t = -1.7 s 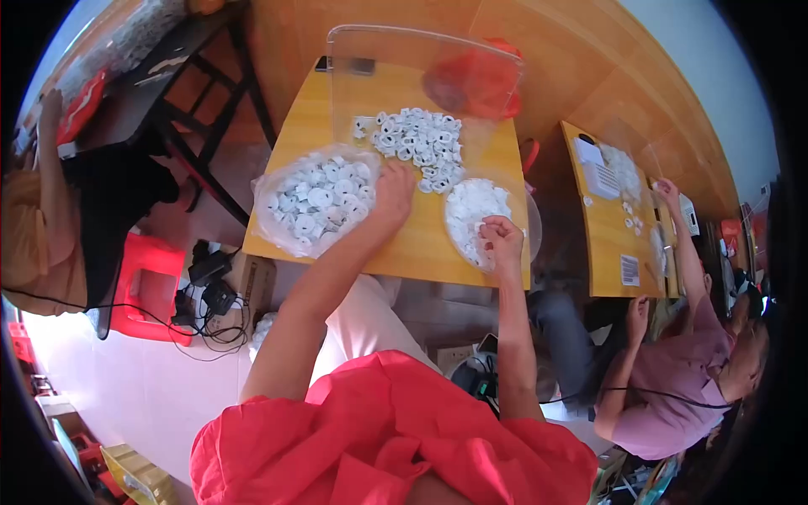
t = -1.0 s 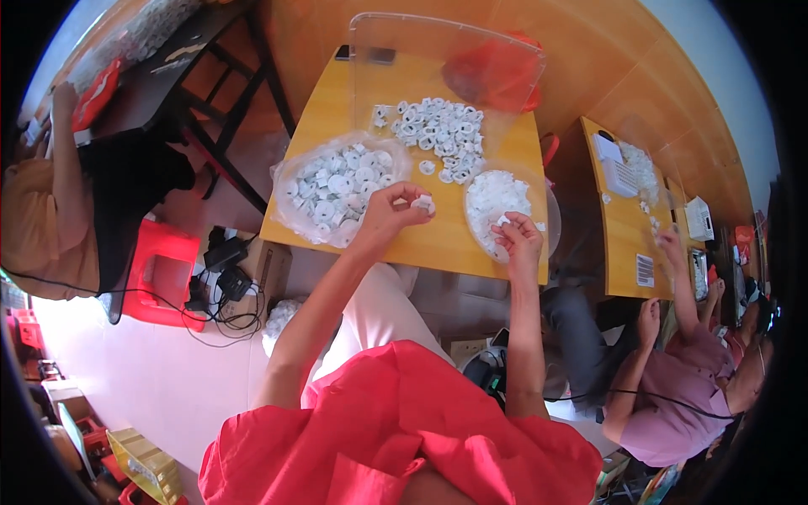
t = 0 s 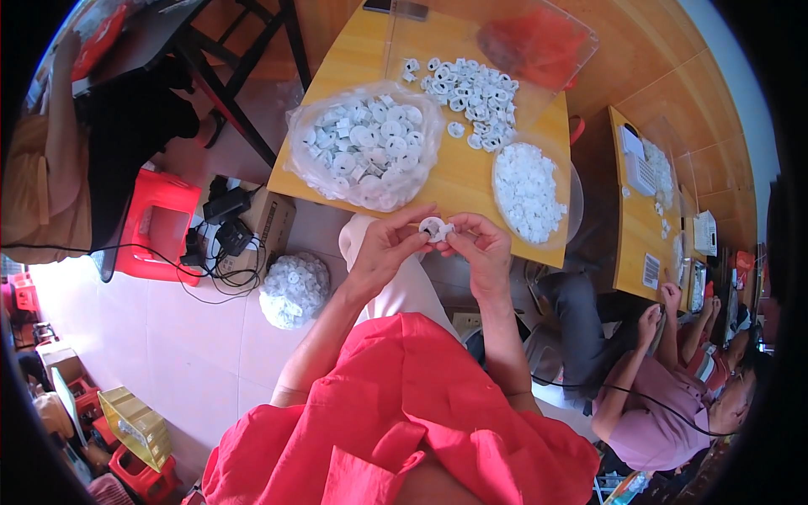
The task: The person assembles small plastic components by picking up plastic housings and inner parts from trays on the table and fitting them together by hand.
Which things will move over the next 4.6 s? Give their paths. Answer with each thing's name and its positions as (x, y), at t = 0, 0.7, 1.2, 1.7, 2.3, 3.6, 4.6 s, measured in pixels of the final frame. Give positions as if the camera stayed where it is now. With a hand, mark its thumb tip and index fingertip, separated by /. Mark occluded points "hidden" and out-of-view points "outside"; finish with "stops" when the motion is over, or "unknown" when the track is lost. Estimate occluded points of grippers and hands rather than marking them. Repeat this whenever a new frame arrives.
round white plastic housing: (432, 230) (433, 236) (437, 243) (438, 249) (438, 250) (437, 238) hidden
left hand: (427, 237)/(435, 210) (419, 232)/(434, 222) (426, 234)/(441, 227) (431, 237)/(446, 231) (434, 236)/(448, 234) (431, 238)/(437, 229) (381, 169)/(386, 144)
right hand: (452, 234)/(450, 220) (459, 238)/(455, 228) (454, 246)/(451, 236) (453, 247)/(450, 241) (450, 250)/(449, 243) (444, 239)/(448, 238) (446, 232)/(450, 221)

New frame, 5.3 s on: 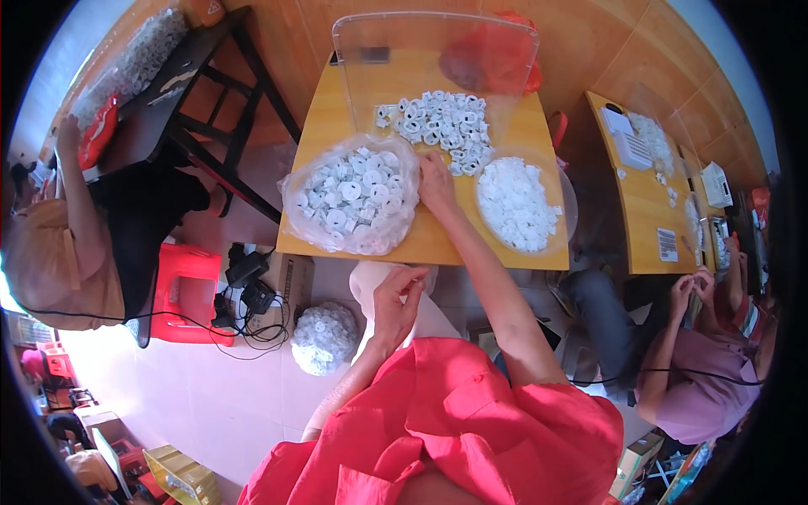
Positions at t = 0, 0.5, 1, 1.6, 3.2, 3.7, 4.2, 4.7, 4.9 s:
round white plastic housing: hidden (441, 208) (427, 242) (429, 259) (432, 266) stops
small white plastic insert: hidden hidden hidden hidden (476, 245) (453, 258) (437, 270) stops
left hand: (419, 283)/(424, 270) (420, 258)/(419, 243) (416, 239)/(425, 228) (414, 256)/(432, 242) (417, 261)/(434, 249) stops
right hand: (417, 174)/(415, 159) (442, 217)/(446, 204) (478, 234)/(482, 219) (523, 227)/(523, 217) (480, 243)/(474, 229) (462, 259)/(467, 244) (441, 279)/(439, 271) stops

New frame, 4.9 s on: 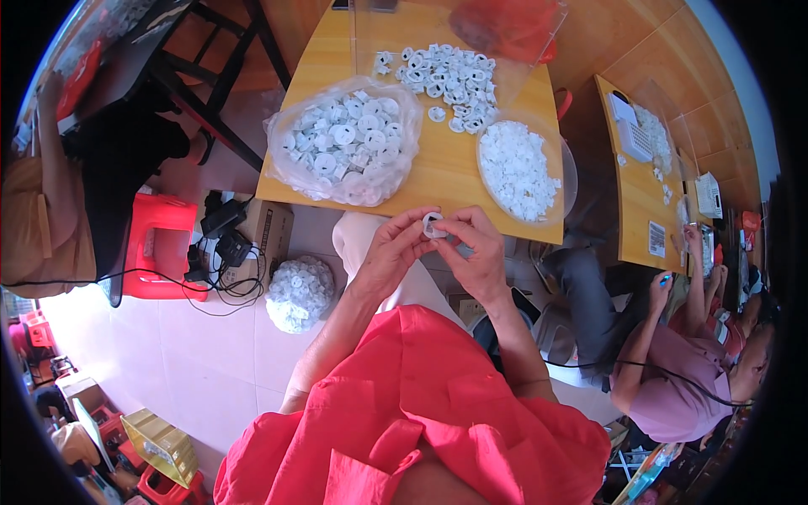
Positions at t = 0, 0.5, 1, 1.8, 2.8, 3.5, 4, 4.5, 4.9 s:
round white plastic housing: (433, 225) (434, 225) (437, 228) (432, 228) (429, 231) (420, 222) (340, 134) hidden hidden
left hand: (418, 221)/(435, 210) (418, 222)/(434, 209) (424, 226)/(439, 211) (430, 229)/(434, 216) (426, 231)/(429, 225) (417, 226)/(420, 214) (335, 146)/(339, 122) (398, 223)/(400, 202) (399, 230)/(404, 214)
right hand: (438, 241)/(439, 226) (445, 239)/(447, 230) (445, 239)/(447, 231) (445, 239)/(442, 222) (434, 233)/(440, 233) (428, 225)/(431, 217) (470, 200)/(470, 191) (440, 118)/(439, 108) (439, 122)/(437, 117)

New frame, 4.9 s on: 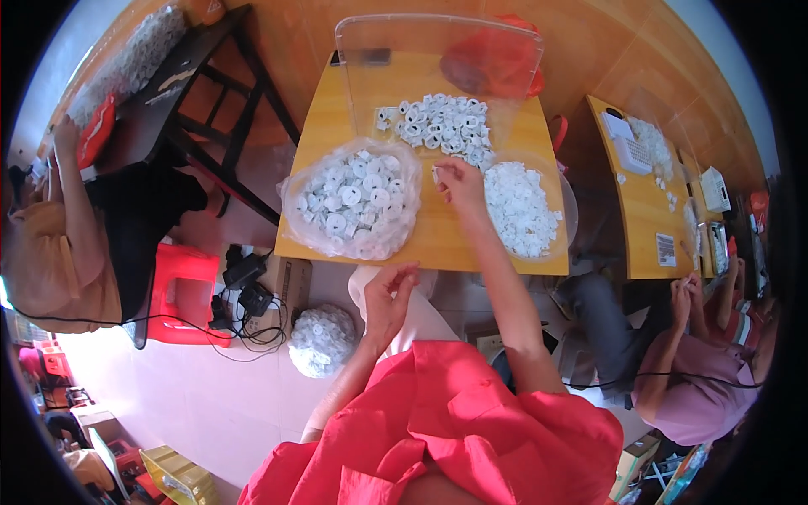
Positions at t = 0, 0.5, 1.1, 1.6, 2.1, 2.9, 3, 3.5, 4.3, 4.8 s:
round white plastic housing: (437, 177) (448, 242) (424, 276) (420, 276) (415, 272) (424, 271) (425, 271) stops
small white plastic insert: hidden hidden hidden hidden hidden (518, 206) (491, 222) (433, 275) hidden hidden
left hand: (411, 278)/(414, 263) (413, 262)/(417, 250) (424, 272)/(426, 262) (415, 267)/(419, 263) (415, 266)/(421, 258) (409, 266)/(422, 252) (412, 266)/(426, 254) (415, 272)/(425, 256) (422, 272)/(432, 259) (429, 275)/(435, 262)
right hand: (442, 171)/(440, 166) (460, 233)/(448, 227) (436, 265)/(431, 260) (517, 213)/(518, 203) (515, 211)/(516, 206) (519, 211)/(519, 204) (498, 228)/(496, 219) (447, 275)/(438, 267) stops

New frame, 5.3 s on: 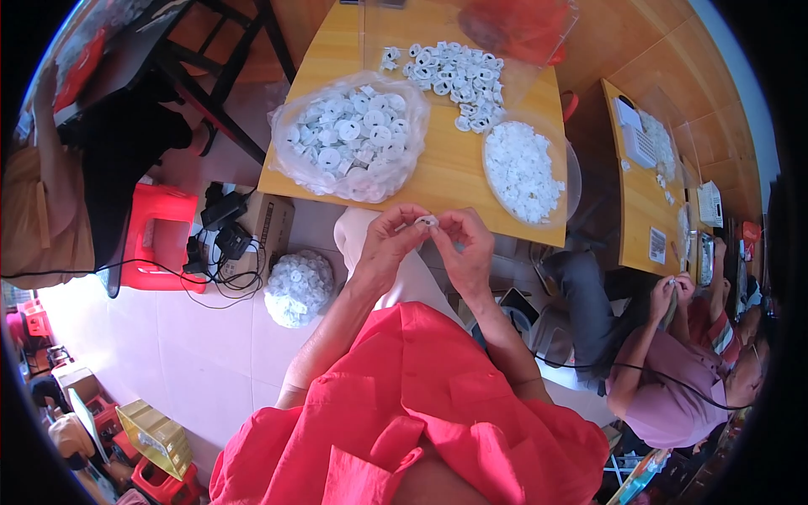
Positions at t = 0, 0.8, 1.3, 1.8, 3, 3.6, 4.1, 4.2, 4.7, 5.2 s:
left hand: (423, 226)/(425, 215) (421, 227)/(428, 206) (417, 228)/(426, 215) (427, 226)/(431, 216) (365, 140)/(358, 107) unknown
right hand: (435, 228)/(439, 220) (441, 222)/(444, 215) (436, 227)/(440, 221) (435, 227)/(440, 222) (454, 218)/(454, 211) (458, 133)/(454, 123) (457, 139)/(453, 131) (448, 139)/(444, 131) (446, 153)/(438, 142) (457, 142)/(454, 130)

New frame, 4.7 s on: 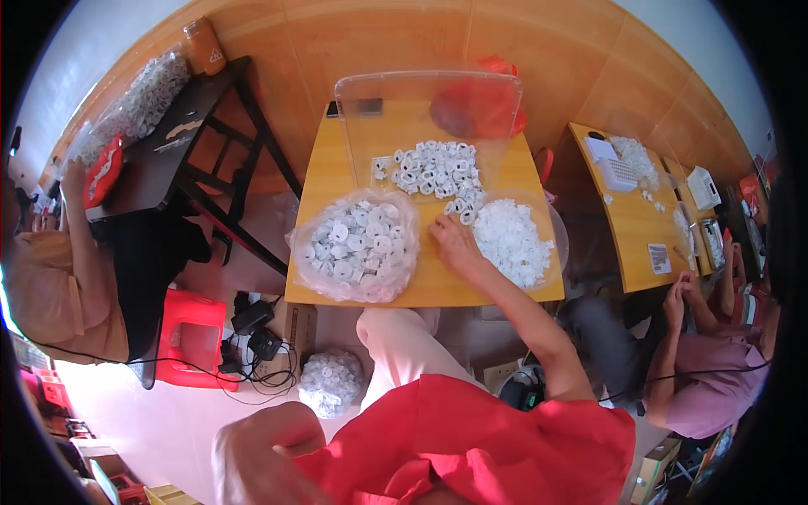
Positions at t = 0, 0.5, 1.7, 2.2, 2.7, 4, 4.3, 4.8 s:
round white plastic housing: hidden (446, 224) (417, 302) (413, 310) (414, 310) (390, 314) (388, 316) (421, 318)
small white plastic insert: hidden hidden hidden hidden (510, 239) (429, 289) (402, 311) (432, 313)
left hand: outside (414, 336)/(426, 317) (404, 305)/(414, 304) (408, 310)/(406, 303) (411, 310)/(413, 298) (385, 309)/(400, 301) (383, 312)/(398, 302) (409, 315)/(423, 303)
right hand: (443, 242)/(434, 234) (450, 231)/(446, 221) (430, 313)/(426, 297) (512, 246)/(512, 237) (509, 244)/(509, 236) (436, 293)/(435, 274) (408, 319)/(402, 298) (438, 319)/(432, 298)

